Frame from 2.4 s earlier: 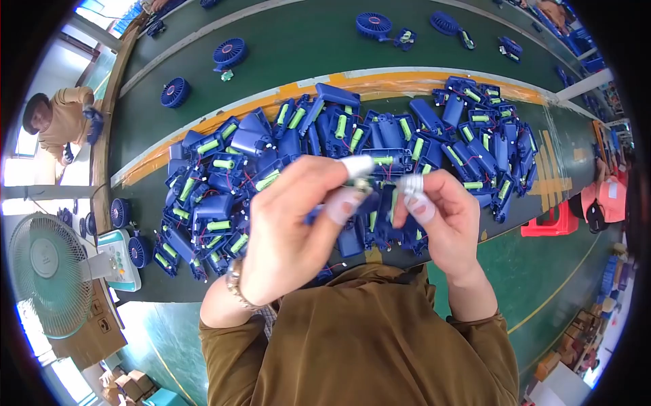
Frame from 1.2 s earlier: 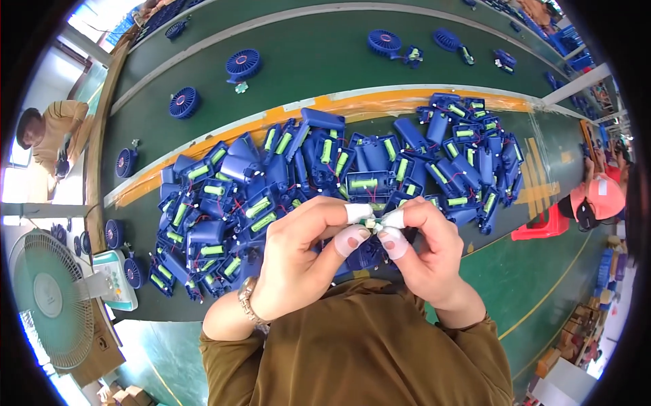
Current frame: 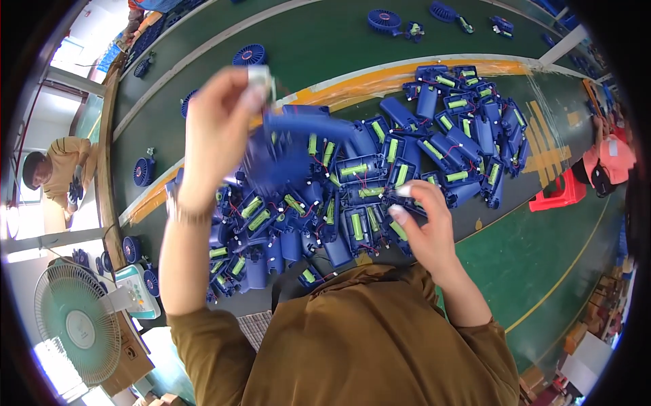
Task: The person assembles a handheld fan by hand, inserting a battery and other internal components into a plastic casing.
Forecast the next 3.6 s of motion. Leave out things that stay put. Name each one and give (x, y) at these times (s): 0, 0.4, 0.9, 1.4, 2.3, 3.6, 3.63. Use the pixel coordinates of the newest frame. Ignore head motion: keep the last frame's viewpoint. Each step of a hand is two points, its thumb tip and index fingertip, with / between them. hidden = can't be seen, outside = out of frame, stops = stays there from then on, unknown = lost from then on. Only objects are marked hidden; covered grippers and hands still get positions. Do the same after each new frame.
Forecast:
blue fan head with circuit board: (277, 162) (318, 20) (369, 20) stops
blue casing with green battery: (310, 126) (347, 19) (411, 19) stops
blue fan head with circuit board: (249, 57) (249, 57) (281, 38) (310, 112) (335, 208) (380, 317) (374, 319)
blue casing with green battery: hidden hidden hidden (376, 221) (360, 264) (398, 286) (394, 287)
left hand: (264, 97)/(269, 89) (319, 61)/(327, 56) (291, 53)/(295, 50) (258, 74)/(285, 85) (340, 266)/(330, 231) (361, 287)/(363, 271) (357, 286)/(360, 272)
right hand: (400, 219)/(408, 199) (395, 204)/(394, 185) (403, 190)/(406, 188) (390, 208)/(383, 200) (367, 259)/(365, 245) (394, 284)/(406, 271) (390, 285)/(402, 271)

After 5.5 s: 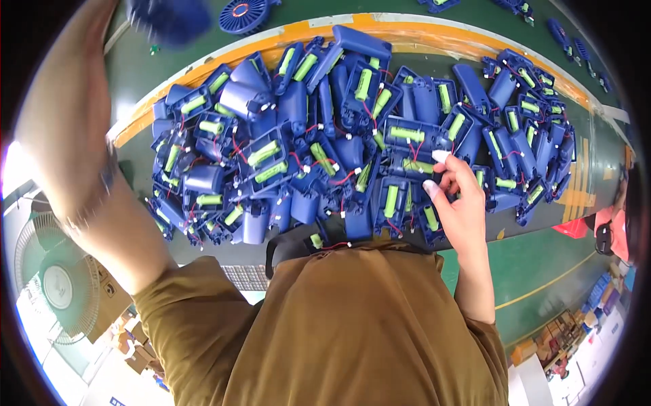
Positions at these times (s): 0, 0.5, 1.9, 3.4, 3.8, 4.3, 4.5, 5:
blue fan head with circuit board: (171, 18) (250, 272) (312, 249) (457, 102) (564, 36) stops
blue casing with green battery: (410, 135) (410, 135) (394, 231) (498, 134) (549, 29) stops
blue fan head with circuit board: (244, 14) (244, 14) (244, 14) (244, 14) outside (374, 64) (340, 166) (374, 291)
right hand: (437, 190)/(442, 161) (437, 172)/(433, 156) (410, 297)/(400, 270) (541, 76)/(534, 73) (457, 21)/(460, 11) (409, 166)/(413, 146) (424, 175)/(421, 166) (410, 315)/(413, 300)

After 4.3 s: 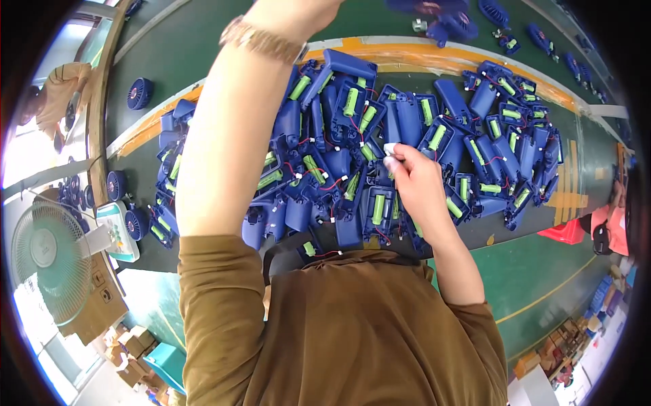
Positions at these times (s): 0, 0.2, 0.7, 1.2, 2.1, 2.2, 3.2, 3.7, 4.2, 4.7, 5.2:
blue fan head with circuit board: (371, 65) (321, 181) (357, 300) (366, 294) (391, 320) (437, 305) (515, 4) stops
blue casing with green battery: hidden hidden (386, 322) (378, 342) (433, 243) (446, 272) outside stops
blue fan head with circuit board: outside outside outside outside outside outside outside (232, 234) (348, 297) (322, 292) (345, 331)
blue casing with green battery: hidden hidden hidden hidden hidden hidden hidden (456, 82) (407, 177) (406, 176) (399, 299)
left hand: outside (303, 17)/(305, 11) (358, 280)/(361, 269) (356, 301)/(353, 297) (381, 285)/(375, 279) (401, 221)/(403, 208) outside (140, 277)/(126, 195) (339, 291)/(337, 238) (307, 259)/(317, 233) (347, 290)/(353, 269)
right hand: (395, 172)/(399, 155) (408, 177)/(406, 170) (400, 285)/(402, 270) (392, 305)/(397, 290) (394, 276)/(401, 263) (419, 221)/(422, 197) (479, 95)/(475, 85) (507, 95)/(500, 98) (418, 170)/(411, 159) (416, 170)/(408, 165) (388, 292)/(399, 273)

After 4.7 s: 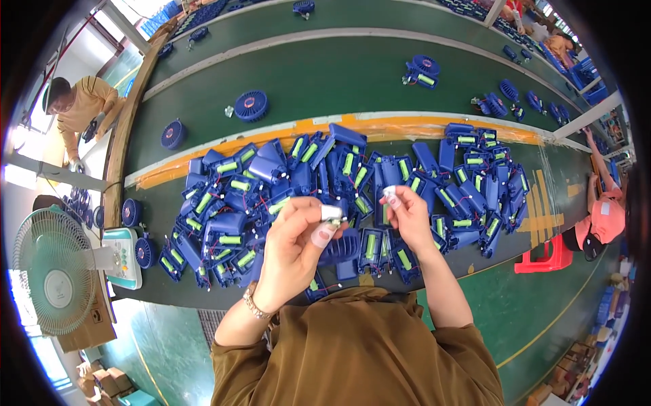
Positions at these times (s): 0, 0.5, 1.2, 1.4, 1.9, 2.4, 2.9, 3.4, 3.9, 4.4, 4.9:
blue fan head with circuit board: (341, 247) (357, 257) (365, 257) (365, 254) (353, 263) (362, 274) (390, 107) (430, 87) stops
blue casing with green battery: (387, 211) (387, 266) (395, 209) (390, 264) (381, 267) (377, 278) (408, 118) (427, 105) stops
blue fan head with circuit board: (250, 105) (250, 105) (250, 105) (250, 105) (250, 105) (250, 105) (250, 105) (329, 96) (270, 252) (304, 281) (317, 231)
left hand: (331, 233)/(335, 222) (354, 244)/(357, 230) (356, 241)/(360, 228) (360, 243)/(362, 222) (353, 248)/(352, 237) (351, 269)/(349, 263) (300, 93)/(296, 86) (290, 102)/(284, 97) (220, 243)/(206, 208) (309, 289)/(320, 251) (333, 262)/(334, 245)
right hand: (393, 205)/(388, 203) (376, 249)/(381, 239) (377, 246)/(383, 239) (386, 247)/(385, 237) (373, 248)/(378, 245) (365, 267)/(374, 261) (402, 96)/(403, 94) (390, 169)/(390, 157) (368, 205)/(363, 197) (362, 250)/(351, 234) (369, 271)/(368, 259)

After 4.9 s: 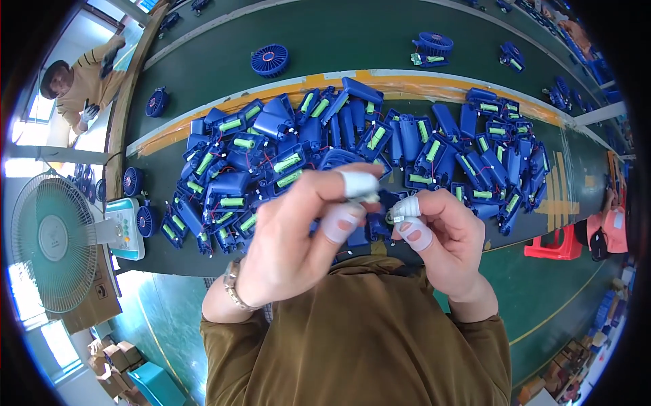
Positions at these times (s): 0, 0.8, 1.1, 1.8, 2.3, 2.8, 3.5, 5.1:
blue fan head with circuit board: (341, 167) (371, 223) (364, 182) (380, 58) (422, 44) (452, 38) stops
blue casing with green battery: (384, 218) (387, 237) (375, 237) (413, 77) (471, 75) stops
blue fan head with circuit board: (270, 60) (270, 60) (270, 60) (315, 42) (320, 39) (241, 196) (324, 215) (335, 230)
blue casing with green battery: hidden hidden hidden hidden hidden hidden (380, 178) (382, 165)
left hand: (357, 218)/(359, 193) (374, 210)/(374, 193) (362, 217)/(361, 204) (297, 33)/(297, 29) (301, 33)/(299, 37) (195, 197)/(211, 150) (309, 185)/(314, 148) (322, 209)/(323, 205)
right hand: (401, 232)/(399, 216) (396, 208)/(400, 202) (384, 211)/(390, 205) (389, 25)/(390, 24) (374, 107)/(377, 94) (374, 139)/(374, 138) (395, 184)/(385, 166) (352, 211)/(353, 199)

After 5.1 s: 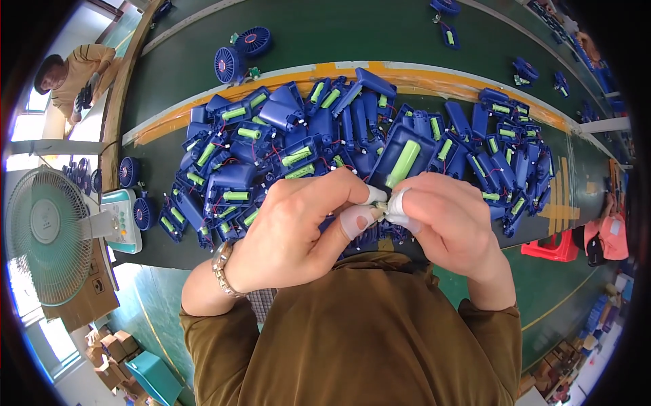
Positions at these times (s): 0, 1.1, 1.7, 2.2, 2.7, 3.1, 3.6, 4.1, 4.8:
blue fan head with circuit board: (361, 233) (386, 49) (429, 23) stops
blue casing with green battery: (403, 162) (398, 20) (452, 32) stops
blue fan head with circuit board: (254, 42) (254, 42) (254, 42) (299, 8) (195, 227) (268, 204) (335, 212) (371, 210) (367, 217)
blue casing with green battery: hidden hidden hidden hidden hidden (362, 204) (381, 211) (407, 202) (403, 209)
left hand: (363, 218)/(363, 213) outside (297, 4)/(285, 1) (278, 1)/outside (147, 181)/(137, 168) (216, 249)/(200, 218) (349, 196)/(352, 161) (379, 184)/(381, 166) (369, 194)/(374, 183)
right hand: (394, 221)/(402, 210) (475, 29)/(476, 24) (475, 36)/(476, 29) (434, 92)/(433, 82) (351, 191)/(350, 169) (358, 189)/(353, 178) (407, 198)/(399, 174) (403, 188)/(406, 178) (395, 204)/(405, 193)

